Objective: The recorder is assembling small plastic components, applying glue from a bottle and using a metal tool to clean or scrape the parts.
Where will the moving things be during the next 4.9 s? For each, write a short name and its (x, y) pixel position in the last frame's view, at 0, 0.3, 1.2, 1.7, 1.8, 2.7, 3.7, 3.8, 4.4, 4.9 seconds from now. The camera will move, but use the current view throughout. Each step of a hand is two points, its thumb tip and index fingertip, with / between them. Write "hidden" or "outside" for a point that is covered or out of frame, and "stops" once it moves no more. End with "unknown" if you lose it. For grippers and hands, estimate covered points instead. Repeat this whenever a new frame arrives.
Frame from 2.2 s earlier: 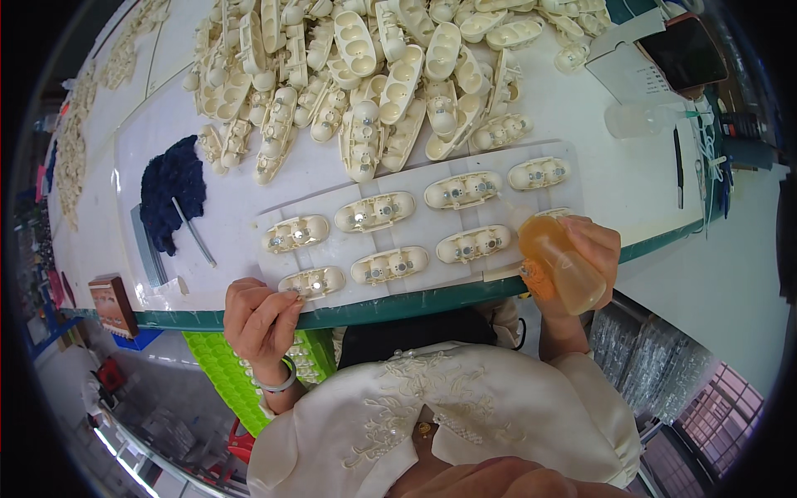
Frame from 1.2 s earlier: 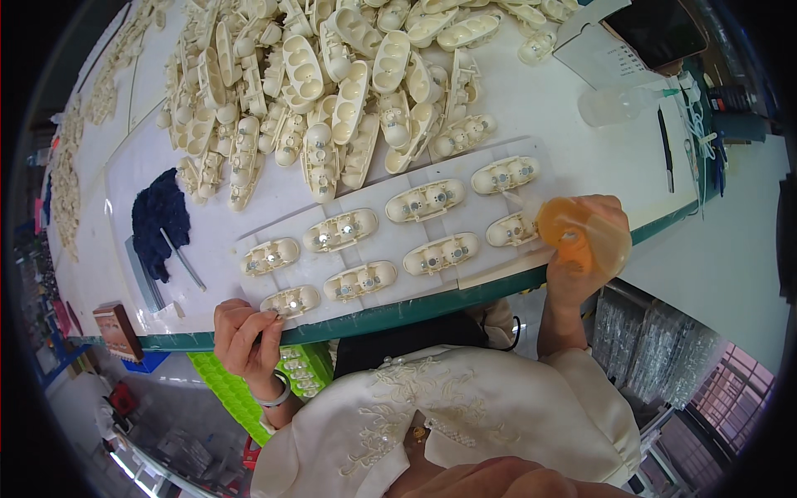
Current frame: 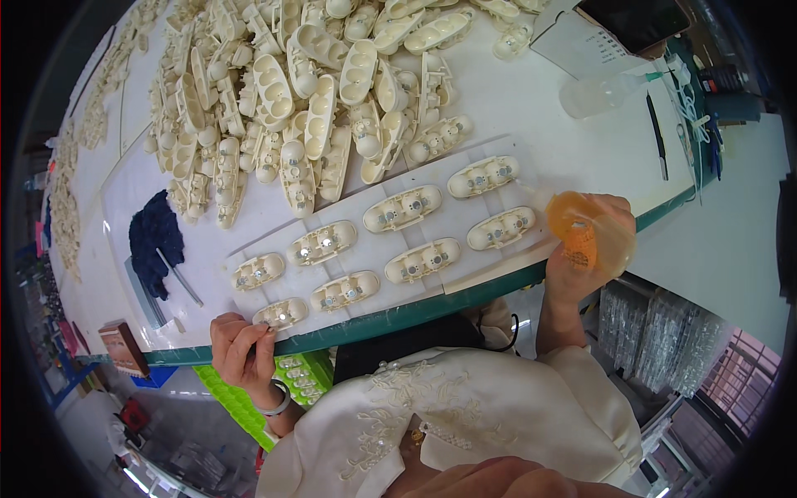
amber glue squeeze bottle: (585, 230) (588, 226) (448, 291) (358, 355) (365, 355) (344, 370) (397, 346) (406, 344) (406, 338) (455, 336)
left hand: (273, 329)/(259, 326) (275, 327)/(260, 324) (299, 318)/(278, 312) (303, 321)/(252, 303) (300, 318)/(247, 300) (299, 318)/(251, 299) (298, 316)/(252, 301) (299, 317)/(252, 299) (244, 314)/(220, 317) (238, 310)/(222, 312)
right hand: (581, 240)/(591, 197) (585, 235)/(594, 192) (464, 353)/(465, 224) (358, 385)/(351, 331) (358, 353)/(351, 333) (346, 356)/(335, 363) (390, 349)/(389, 329) (399, 347)/(398, 327) (398, 340)/(393, 320) (437, 342)/(450, 320)

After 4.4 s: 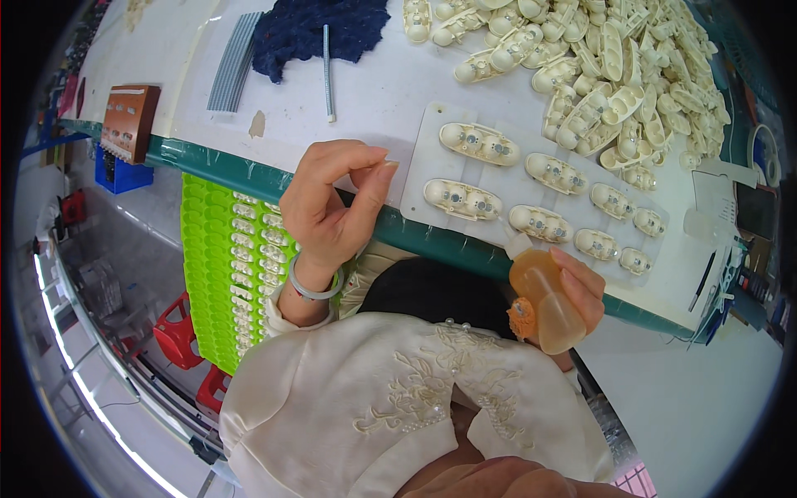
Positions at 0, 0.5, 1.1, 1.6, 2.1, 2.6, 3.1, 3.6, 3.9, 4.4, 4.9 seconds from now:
amber glue squeeze bottle: (545, 296) (576, 316) (573, 308) (571, 306) (583, 314) (588, 313) (600, 323) (605, 318) (611, 321) (613, 320) (618, 320)
right hand: (526, 294)/(555, 275) (545, 314)/(590, 300) (558, 305)/(584, 289) (553, 304)/(581, 285) (557, 308)/(597, 295) (570, 306)/(598, 290) (573, 314)/(617, 307) (588, 310)/(612, 296) (587, 309)/(625, 301) (595, 309)/(623, 301) (604, 310)/(629, 302)

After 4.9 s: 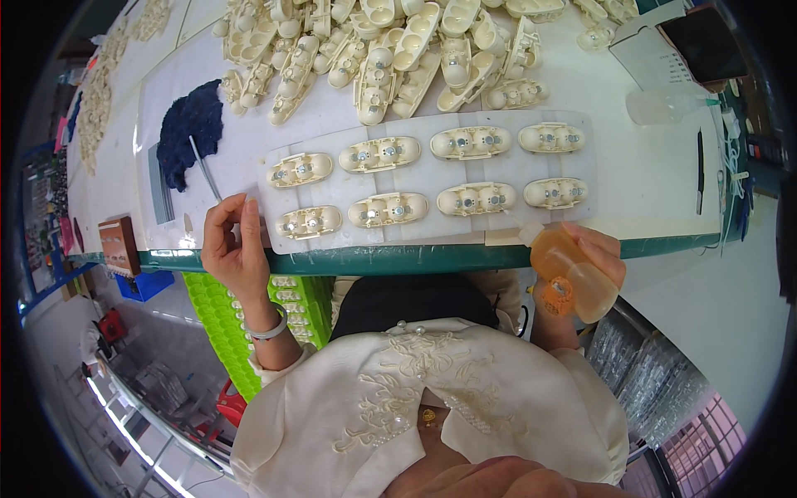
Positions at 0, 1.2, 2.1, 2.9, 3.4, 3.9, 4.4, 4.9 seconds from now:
amber glue squeeze bottle: (572, 270) (600, 272) (616, 276) (615, 265) (605, 271) (619, 282) (633, 265) (524, 168)
left hand: (248, 205)/(242, 199) (242, 203)/(235, 194) (239, 201)/(234, 193) (237, 201)/(231, 193) (238, 200)/(233, 192) (234, 201)/(229, 195) (235, 202)/(232, 196) (145, 171)/(140, 167)
right hand: (544, 266)/(583, 242) (574, 267)/(615, 246) (601, 271)/(626, 251) (598, 260)/(624, 242) (571, 267)/(618, 250) (587, 278)/(638, 262) (645, 280)/(640, 239) (517, 152)/(496, 107)

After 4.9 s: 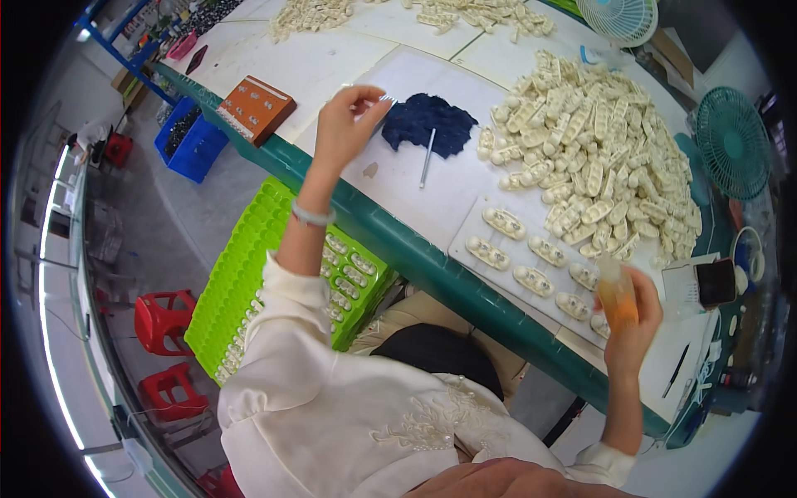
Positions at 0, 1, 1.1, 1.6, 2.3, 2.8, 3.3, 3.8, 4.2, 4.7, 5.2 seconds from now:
amber glue squeeze bottle: (616, 296) (486, 151) (487, 155) (482, 159) (486, 173) (508, 197) (541, 218) (556, 267) (578, 291) (584, 327) (585, 329)
dark blue cloth: (428, 124) (429, 131) (428, 130) (425, 132) (430, 144) (430, 143) (417, 123) stops
left hand: (388, 106)/(380, 98) (447, 113)/(438, 109) (444, 113)/(438, 108) (443, 113)/(453, 107) (447, 136)/(452, 133) (437, 133)/(438, 130) (476, 139)/(480, 129) (533, 231)/(546, 218) (559, 250)/(572, 242) (576, 251)/(581, 242) (585, 271)/(595, 262)
right hand: (621, 286)/(619, 266) (484, 149)/(475, 120) (484, 146)/(478, 121) (477, 144)/(469, 127) (477, 160)/(465, 146) (501, 187)/(484, 163) (524, 222)/(524, 176) (535, 259)/(561, 228) (555, 273)/(580, 256) (572, 328)/(593, 273) (595, 326)/(594, 272)

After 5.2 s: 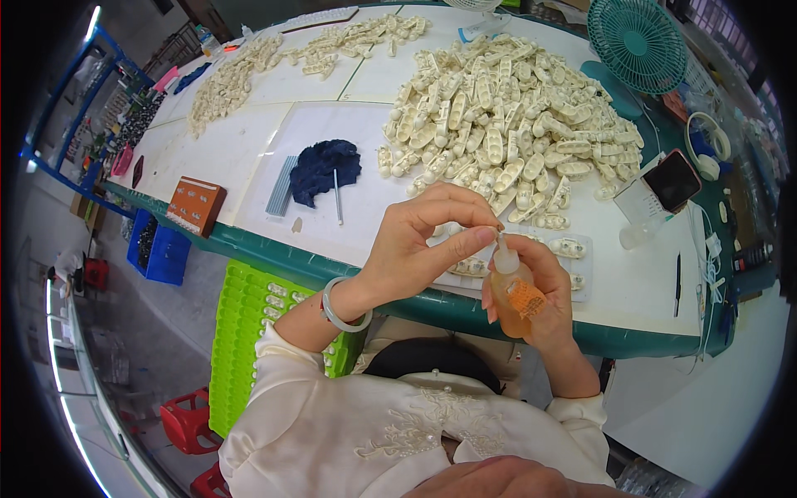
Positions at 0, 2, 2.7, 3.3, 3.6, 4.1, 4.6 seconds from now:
amber glue squeeze bottle: (513, 295) (517, 305) (519, 308) (518, 309) (510, 319) (554, 315) (599, 310)
left hand: (484, 241)/(491, 228) (481, 250)/(489, 239) (481, 252)/(488, 245) (483, 257)/(489, 249) (488, 256)/(495, 246) (462, 236)/(466, 240) (453, 232)/(469, 228)
right hand: (519, 288)/(503, 236) (538, 269)/(488, 252) (549, 270)/(488, 259) (549, 269)/(487, 270) (547, 290)/(486, 285) (596, 298)/(538, 280) (626, 296)/(601, 263)

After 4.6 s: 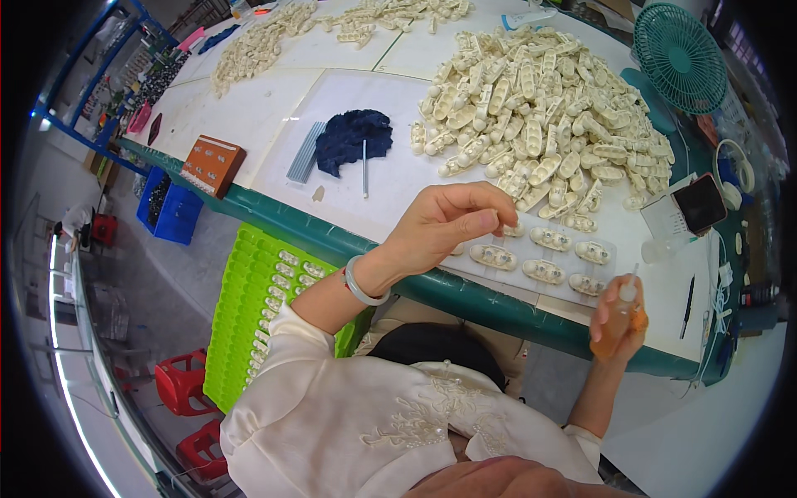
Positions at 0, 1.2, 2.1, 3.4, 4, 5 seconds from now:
amber glue squeeze bottle: (616, 321) (643, 341) (645, 339) (686, 298) (685, 277) (671, 273)
cream oval plastic component with metal inserts: (587, 285) (587, 285) (587, 285) (587, 285) (587, 285) (603, 303)
left hand: (493, 221)/(509, 219) (360, 110)/(363, 109) (361, 112)/(362, 111) (414, 207)/(410, 232) (420, 220)/(423, 185) (436, 245)/(441, 228)
right hand: (645, 311)/(624, 274) (667, 322)/(658, 300) (669, 323)/(660, 301) (687, 292)/(702, 285) (682, 273)/(703, 263) (608, 314)/(623, 293)

